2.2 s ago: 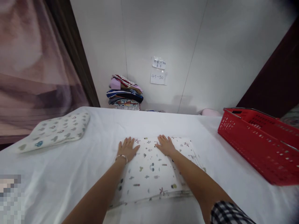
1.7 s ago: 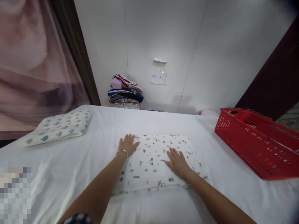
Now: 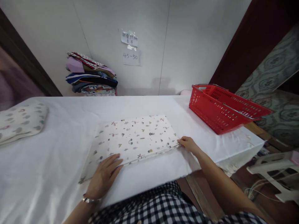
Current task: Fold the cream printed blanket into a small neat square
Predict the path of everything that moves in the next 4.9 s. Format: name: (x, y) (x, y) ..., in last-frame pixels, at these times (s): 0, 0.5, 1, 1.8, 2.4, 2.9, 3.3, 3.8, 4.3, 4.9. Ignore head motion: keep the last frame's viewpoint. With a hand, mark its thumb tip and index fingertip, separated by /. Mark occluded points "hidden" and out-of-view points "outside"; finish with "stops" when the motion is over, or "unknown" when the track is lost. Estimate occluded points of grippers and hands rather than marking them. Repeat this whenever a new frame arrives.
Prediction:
left hand: (121, 168)/(122, 160) (121, 168)/(123, 160) (121, 168)/(122, 160) (121, 168)/(123, 160) (122, 168)/(122, 160) (121, 168)/(122, 160) (121, 168)/(122, 160) (121, 168)/(122, 160) (121, 168)/(123, 161) (114, 169)/(115, 164)
right hand: (178, 140)/(181, 144) (177, 142)/(180, 145) (177, 143)/(179, 145) (176, 140)/(180, 143) (175, 146)/(179, 146) (177, 145)/(179, 145) (175, 147)/(178, 146) (174, 146)/(177, 144) (179, 143)/(179, 140) (179, 144)/(179, 139)

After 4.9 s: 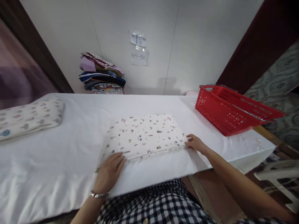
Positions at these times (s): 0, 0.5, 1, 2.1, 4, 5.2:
left hand: (125, 162)/(126, 157) (126, 155)/(126, 148) (123, 151)/(120, 143) (121, 130)/(116, 125) (127, 147)/(124, 137) (103, 164)/(101, 157)
right hand: (186, 143)/(186, 138) (173, 147)/(169, 139) (170, 151)/(167, 142) (158, 125)/(160, 119) (162, 136)/(158, 129) (157, 155)/(154, 147)

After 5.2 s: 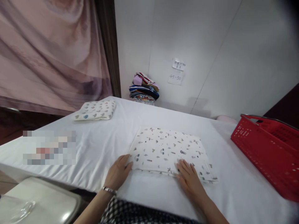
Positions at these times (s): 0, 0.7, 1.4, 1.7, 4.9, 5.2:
left hand: (130, 162)/(130, 155) (130, 160)/(127, 153) (133, 150)/(131, 150) (137, 154)/(137, 149) (140, 126)/(139, 128) (140, 127)/(139, 127)
right hand: (178, 176)/(176, 165) (203, 167)/(207, 160) (207, 176)/(203, 168) (208, 178)/(204, 170) stops

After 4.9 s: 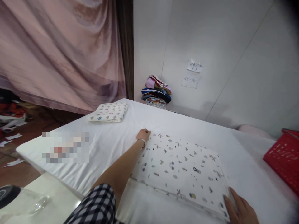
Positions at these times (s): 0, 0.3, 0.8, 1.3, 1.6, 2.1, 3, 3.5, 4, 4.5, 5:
cream printed blanket: (179, 167) (180, 167) (179, 166) (179, 167) (179, 167) (179, 167) (179, 165) (180, 167) (181, 166) (185, 167) (187, 169)
left hand: (150, 132)/(149, 134) (150, 133)/(149, 133) (149, 133)/(148, 132) (146, 142)/(146, 137) (150, 147)/(149, 140) (154, 153)/(153, 144) (154, 153)/(153, 144) unknown
right hand: (236, 214)/(224, 199) (235, 214)/(224, 200) (232, 213)/(224, 200) (229, 203)/(228, 190) (227, 200)/(228, 189) (227, 188)/(233, 181) (210, 158)/(218, 157) (212, 155)/(215, 159) (216, 155)/(218, 157) (221, 156)/(224, 157) (233, 184)/(232, 176)

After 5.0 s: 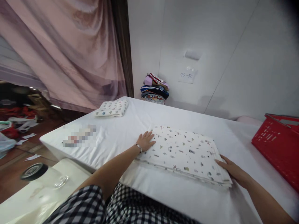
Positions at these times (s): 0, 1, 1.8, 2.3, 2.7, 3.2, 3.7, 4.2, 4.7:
right hand: (216, 159)/(218, 156) (199, 169)/(199, 157) (172, 153)/(173, 145) (156, 134)/(160, 129) (149, 131)/(153, 126) (148, 130)/(150, 125) (180, 149)/(182, 144) (216, 175)/(220, 167) (202, 177)/(200, 170)

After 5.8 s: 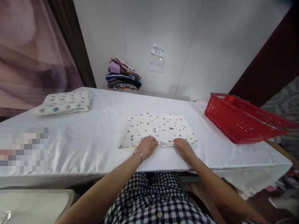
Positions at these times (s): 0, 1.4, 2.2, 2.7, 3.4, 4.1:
left hand: (158, 144)/(158, 145) (157, 142)/(157, 143) (164, 143)/(166, 142) (164, 142)/(167, 140) (165, 141)/(166, 139) (165, 143)/(166, 144)
right hand: (176, 144)/(172, 143) (176, 142)/(173, 141) (175, 144)/(172, 142) (181, 144)/(177, 140) (182, 141)/(179, 141) (182, 142)/(179, 142)

